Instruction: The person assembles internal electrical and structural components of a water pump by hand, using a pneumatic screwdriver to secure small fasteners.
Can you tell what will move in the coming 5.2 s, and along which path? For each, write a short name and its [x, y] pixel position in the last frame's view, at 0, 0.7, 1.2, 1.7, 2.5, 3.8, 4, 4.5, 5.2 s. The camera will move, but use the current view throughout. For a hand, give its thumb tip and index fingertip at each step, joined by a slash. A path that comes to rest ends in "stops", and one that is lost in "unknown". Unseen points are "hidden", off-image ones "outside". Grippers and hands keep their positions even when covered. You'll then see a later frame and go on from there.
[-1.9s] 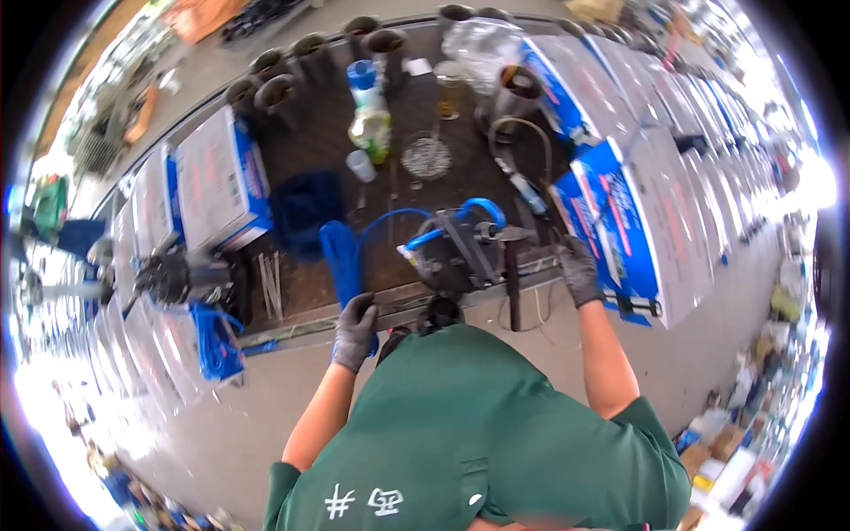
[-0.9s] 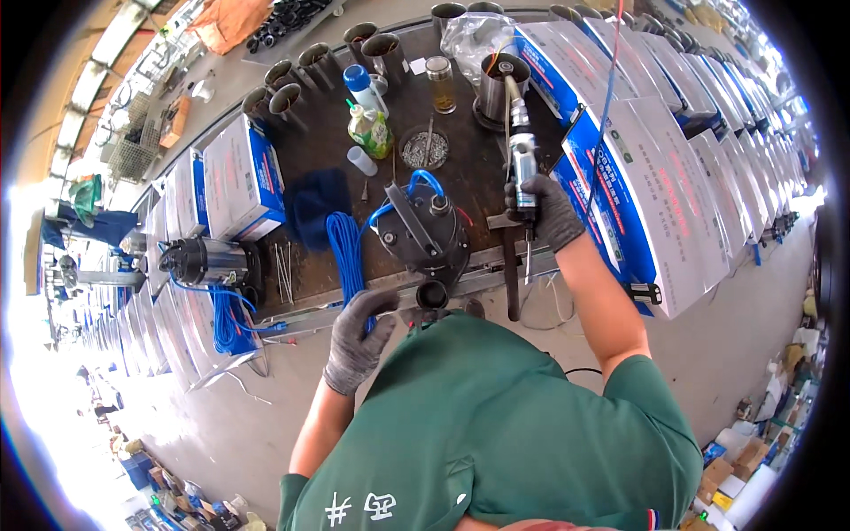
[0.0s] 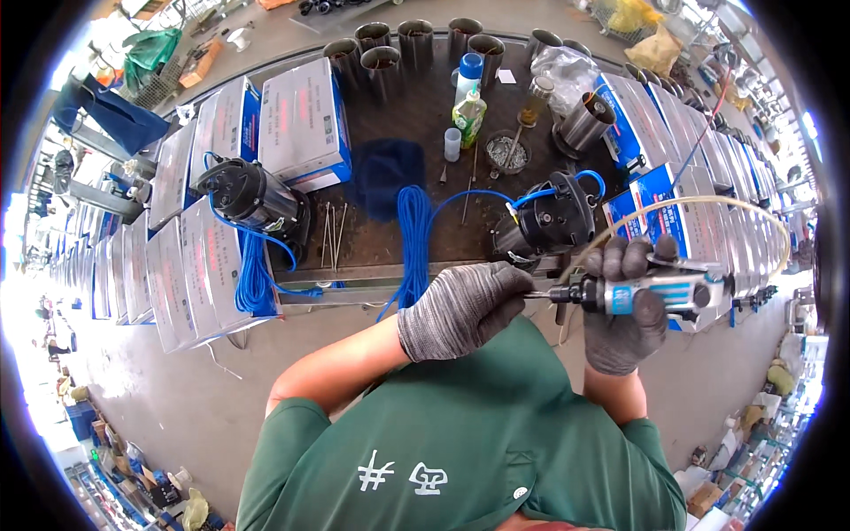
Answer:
blue and silver pneumatic screwdriver: [644, 295] [576, 313] [691, 360] [734, 508] [710, 386] [716, 386] [718, 384] [714, 374] [713, 373]
left hand: [522, 306]/[531, 284] [491, 307]/[499, 288] [373, 248]/[382, 227] [377, 226]/[380, 208] outside [679, 343]/[666, 335] [680, 349]/[686, 321] [679, 364]/[684, 349] [679, 342]/[681, 340]
right hand: [647, 304]/[663, 227] [557, 315]/[586, 269] [676, 361]/[710, 311] unknown

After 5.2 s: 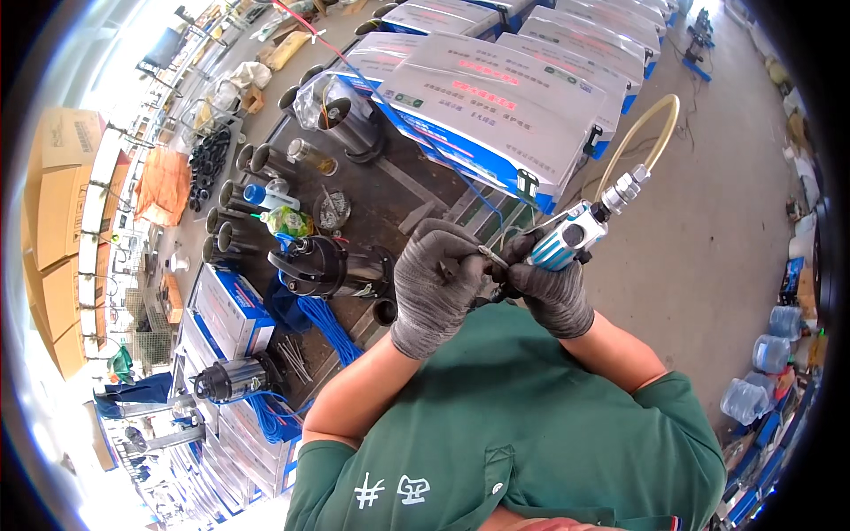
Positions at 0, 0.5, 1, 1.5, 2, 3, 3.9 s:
blue and silver pneumatic screwdriver: [563, 240] [570, 228] [529, 88] [512, 89] [516, 95] stops
short silver screwdriver bit: [491, 256] [503, 241] [473, 230] [471, 249] [461, 260] [456, 267] [461, 261]
left hand: [476, 255]/[471, 252] [487, 239]/[497, 220] [444, 235]/[450, 225] [446, 251]/[448, 239] [448, 262]/[436, 234] [447, 272]/[442, 271] [452, 264]/[448, 261]
right hand: [514, 277]/[518, 247] [518, 261]/[525, 235] [537, 130]/[547, 102] [546, 114]/[544, 104] [479, 278]/[480, 290] [476, 276]/[479, 285] [476, 279]/[479, 278]

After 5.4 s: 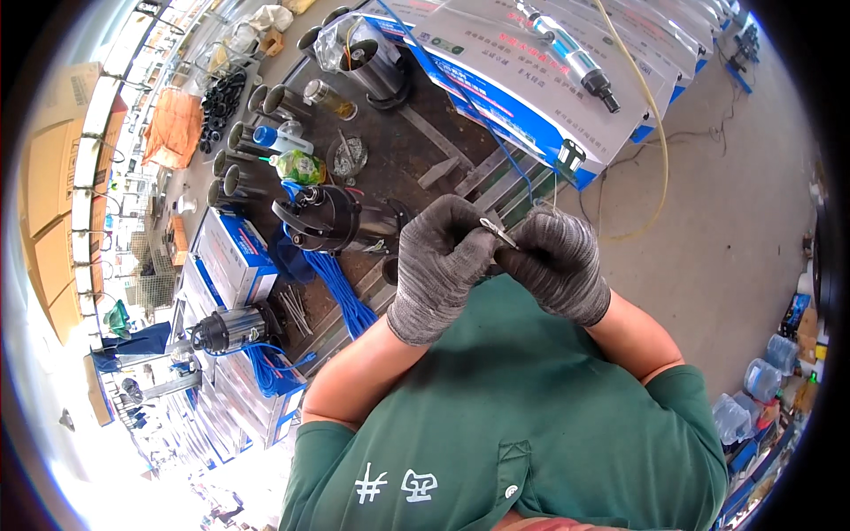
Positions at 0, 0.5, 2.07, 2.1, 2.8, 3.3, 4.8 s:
short silver screwdriver bit: [498, 232] [501, 236] [509, 220] [509, 220] [512, 233] [540, 216] [523, 218]
left hand: [487, 234]/[486, 230] [455, 214]/[459, 215] [501, 225]/[498, 222] [501, 226]/[497, 223] [492, 222]/[486, 216] [450, 212]/[449, 204] [519, 225]/[519, 221]
right hand: [500, 256]/[510, 247] [526, 255]/[517, 268] [523, 240]/[527, 226] [523, 241]/[527, 226] [547, 243]/[529, 261] [566, 223]/[543, 244] [534, 241]/[540, 233]

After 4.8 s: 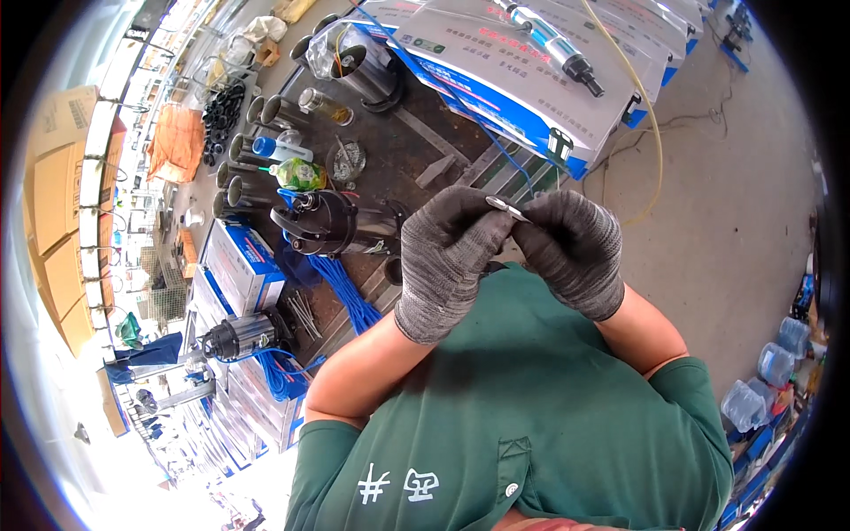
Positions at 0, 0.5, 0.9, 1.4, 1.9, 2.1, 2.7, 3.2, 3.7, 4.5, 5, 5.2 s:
short silver screwdriver bit: [506, 208] [524, 187] [509, 206] [515, 209] [515, 230] [516, 212] [510, 216] [527, 212] [500, 220] [423, 280] [344, 409] [343, 429]
left hand: [501, 216]/[502, 212] [501, 244]/[500, 233] [505, 206]/[508, 206] [507, 217]/[505, 208] [480, 194]/[486, 207] [504, 223]/[499, 203] [506, 221]/[499, 213] [483, 204]/[490, 210] [490, 225]/[494, 220] [411, 276]/[409, 274] [351, 418]/[344, 406] [349, 435]/[352, 435]
right hand: [518, 231]/[525, 223] [535, 213]/[544, 202] [524, 235]/[533, 218] [530, 233]/[523, 229] [550, 241]/[525, 259] [544, 227]/[526, 245] [523, 246]/[520, 240] [563, 231]/[537, 256] [524, 233]/[512, 246] [443, 285]/[437, 295] [354, 420]/[364, 417] [363, 432]/[353, 430]

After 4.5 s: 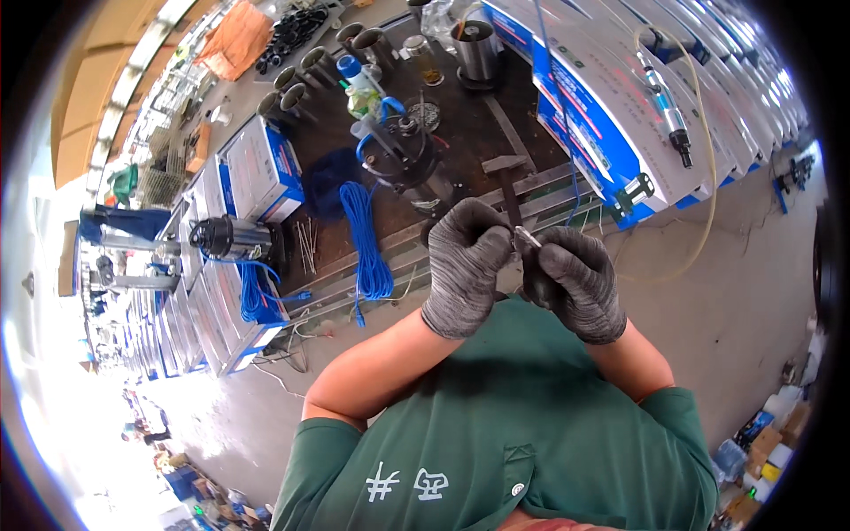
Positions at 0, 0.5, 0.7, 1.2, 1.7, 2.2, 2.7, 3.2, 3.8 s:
short silver screwdriver bit: [527, 238] [369, 346] [352, 370] [321, 416] [332, 410] [344, 405] [346, 400] [350, 397] hidden
left hand: [508, 231]/[505, 229] [371, 358]/[370, 342] [344, 380]/[345, 381] [305, 427]/[315, 410] [335, 397]/[339, 400] [344, 415]/[322, 393] [346, 407]/[327, 376] [352, 418]/[330, 392] [365, 399]/[367, 400]
right hand: [549, 248]/[530, 257] [382, 361]/[385, 363] [370, 381]/[357, 375] [327, 426]/[327, 413] [347, 433]/[341, 416] [352, 417]/[353, 406] [356, 409]/[351, 405] [365, 401]/[371, 403] [379, 395]/[390, 404]

